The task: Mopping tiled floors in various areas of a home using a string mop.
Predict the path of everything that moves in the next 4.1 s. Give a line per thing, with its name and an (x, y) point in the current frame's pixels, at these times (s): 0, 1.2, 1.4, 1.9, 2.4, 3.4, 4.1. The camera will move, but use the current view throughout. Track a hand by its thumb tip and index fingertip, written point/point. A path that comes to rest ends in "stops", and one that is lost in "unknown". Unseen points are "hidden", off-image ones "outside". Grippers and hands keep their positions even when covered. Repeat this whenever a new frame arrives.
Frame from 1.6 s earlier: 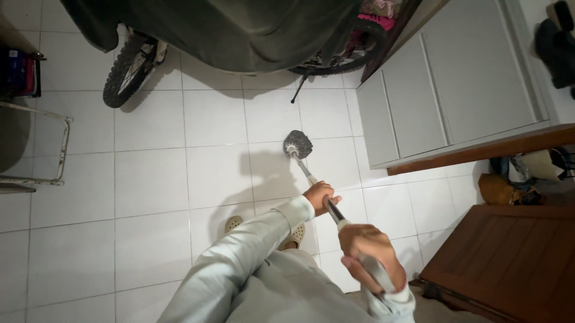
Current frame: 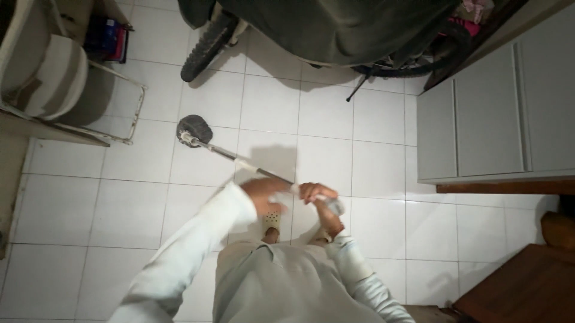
gray string mop with metal handle: (246, 165) (260, 165) (257, 170) (250, 174) (334, 181) (448, 205) (394, 210)
right hand: (311, 196)/(310, 203) (320, 192)/(321, 202) (315, 206)/(309, 204) (306, 212)/(311, 222) (424, 233)/(422, 246) (505, 270)/(500, 272) (516, 292)/(506, 298)

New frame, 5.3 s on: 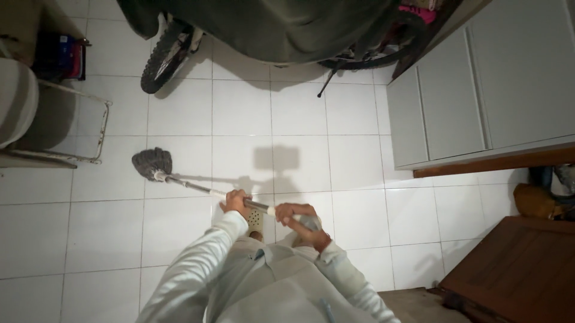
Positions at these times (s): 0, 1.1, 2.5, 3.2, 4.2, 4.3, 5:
gray string mop with metal handle: (219, 194) (353, 153) (356, 186) (268, 165) (282, 230) (296, 239) (376, 307)
left hand: (248, 204)/(248, 201) (353, 182)/(356, 183) (371, 212)/(372, 213) (289, 185)/(291, 184) (302, 238)/(296, 240) (314, 245)/(307, 247) outside/(366, 318)
right hand: (282, 216)/(287, 228) (422, 209)/(413, 214) (445, 250)/(435, 253) (324, 211)/(317, 210) outside outside outside

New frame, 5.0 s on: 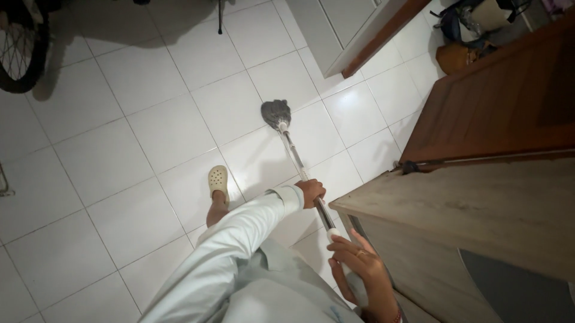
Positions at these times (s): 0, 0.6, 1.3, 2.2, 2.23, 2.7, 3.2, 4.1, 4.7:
gray string mop with metal handle: (305, 175) (282, 179) (139, 201) (89, 211) (94, 208) (167, 179) (163, 202) (42, 232) (136, 194)
left hand: (321, 202)/(319, 200) (319, 199)/(312, 196) (199, 210)/(194, 209) (168, 210)/(171, 213) (175, 208)/(177, 212) (235, 190)/(230, 194) (225, 210)/(222, 214) (122, 225)/(121, 213) (209, 194)/(212, 189)
right hand: (335, 258)/(331, 260) (341, 243)/(337, 249) (200, 232)/(196, 237) (141, 246)/(149, 261) (143, 250)/(151, 264) (84, 316)/outside (182, 282)/(195, 295) (85, 236)/(94, 249) (163, 227)/(164, 248)

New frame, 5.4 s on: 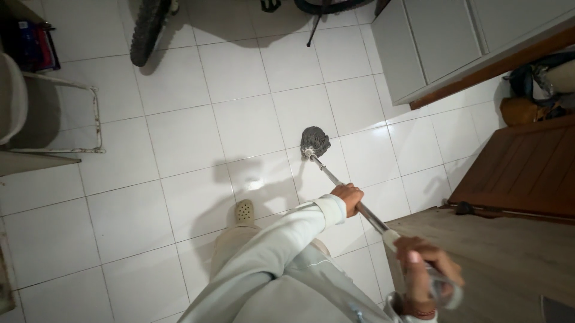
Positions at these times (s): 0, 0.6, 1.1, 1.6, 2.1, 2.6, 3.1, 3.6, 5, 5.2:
gray string mop with metal handle: (341, 185) (279, 179) (176, 151) (199, 152) (255, 138) (290, 147) (278, 151) (193, 175) (357, 215) (362, 227)
left hand: (356, 206)/(356, 203) (305, 194)/(310, 189) (221, 167)/(210, 153) (252, 163)/(246, 155) (291, 160)/(294, 159) (331, 172)/(313, 171) (324, 167)/(319, 170) (242, 178)/(238, 176) (358, 219)/(360, 215) (366, 228)/(369, 226)
right hand: (413, 251)/(406, 261) (411, 231)/(401, 223) (228, 185)/(230, 186) (245, 204)/(247, 205) (266, 214)/(268, 213) (312, 201)/(313, 204) (353, 185)/(357, 190) (260, 181)/(263, 184) outside outside

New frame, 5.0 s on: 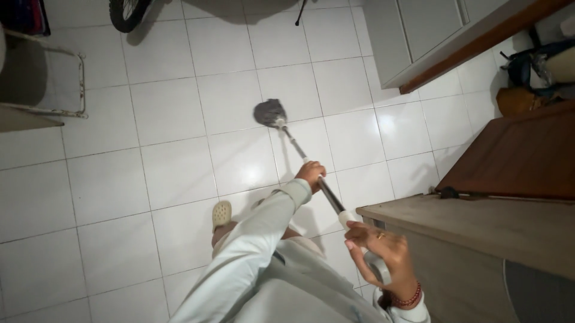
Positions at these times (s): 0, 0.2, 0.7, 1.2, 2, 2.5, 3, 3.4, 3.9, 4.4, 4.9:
gray string mop with metal handle: (306, 161) (310, 172) (248, 221) (165, 245) (263, 256) (309, 242) (263, 268) (195, 252) (184, 235) (302, 214) (376, 191)
left hand: (322, 182)/(324, 177) (328, 189)/(331, 187) (282, 228)/(284, 234) (210, 242)/(209, 239) (305, 268)/(309, 250) (333, 261)/(333, 253) (297, 288)/(295, 281) (235, 268)/(242, 242) (219, 240)/(224, 236) (314, 228)/(323, 234) (375, 213)/(367, 210)
right hand: (351, 241)/(351, 246) (357, 246)/(357, 255) (342, 276)/(342, 284) (248, 249)/(243, 258) outside outside outside (303, 292)/(294, 303) (281, 252)/(274, 272) (402, 316)/outside (388, 258)/(388, 270)

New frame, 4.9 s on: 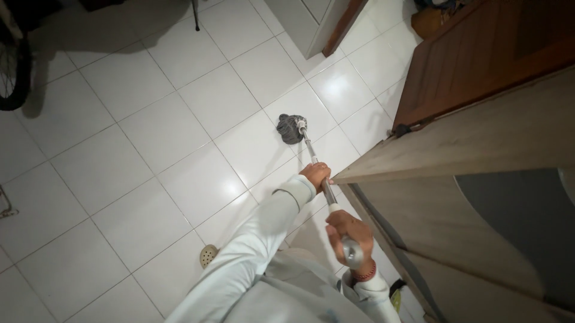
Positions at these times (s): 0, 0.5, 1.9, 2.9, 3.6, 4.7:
gray string mop with metal handle: (315, 161) (324, 161) (51, 199) (153, 121) (266, 37) (212, 86)
left hand: (333, 180)/(325, 180) (346, 183)/(347, 181) (123, 195)/(121, 193) (219, 126)/(222, 128) (310, 73)/(308, 69) (260, 94)/(259, 101)
right hand: (331, 225)/(337, 237) (416, 215)/(424, 231) (91, 173)/(107, 184) (167, 67)/(187, 87) (274, 18)/(290, 42) (288, 35)/(297, 42)

